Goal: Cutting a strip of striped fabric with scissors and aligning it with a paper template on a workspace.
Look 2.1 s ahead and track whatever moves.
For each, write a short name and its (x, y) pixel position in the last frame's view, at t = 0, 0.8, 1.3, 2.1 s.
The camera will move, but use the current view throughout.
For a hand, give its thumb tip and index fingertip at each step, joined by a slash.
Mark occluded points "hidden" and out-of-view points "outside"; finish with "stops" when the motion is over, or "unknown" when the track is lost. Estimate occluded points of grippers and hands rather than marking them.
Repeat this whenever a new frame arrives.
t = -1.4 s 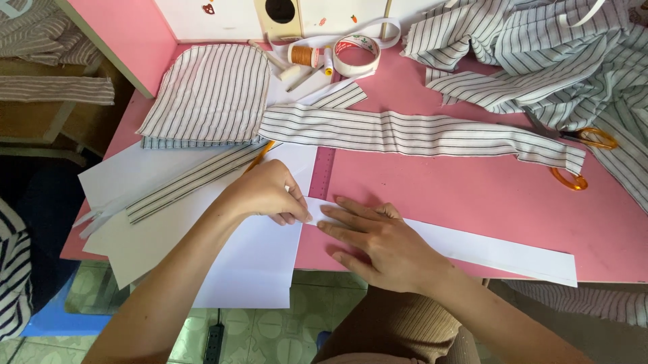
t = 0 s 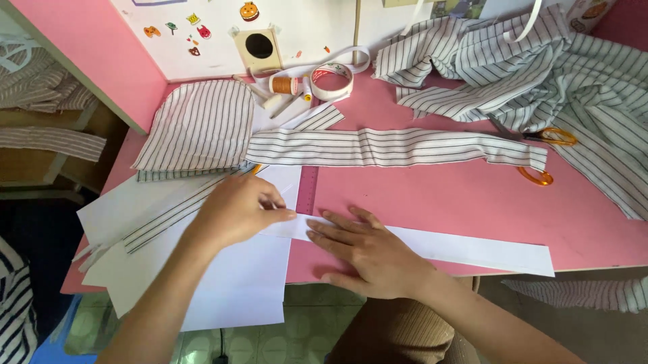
long white paper template strip: (405, 243) (405, 243) (411, 258) (444, 293)
left hand: (294, 219)/(282, 217) (336, 242)/(339, 210) (403, 283)/(404, 262) (369, 306)/(368, 301)
right hand: (323, 280)/(309, 233) (464, 289)/(453, 243) (473, 285)/(463, 278) (515, 296)/(498, 293)

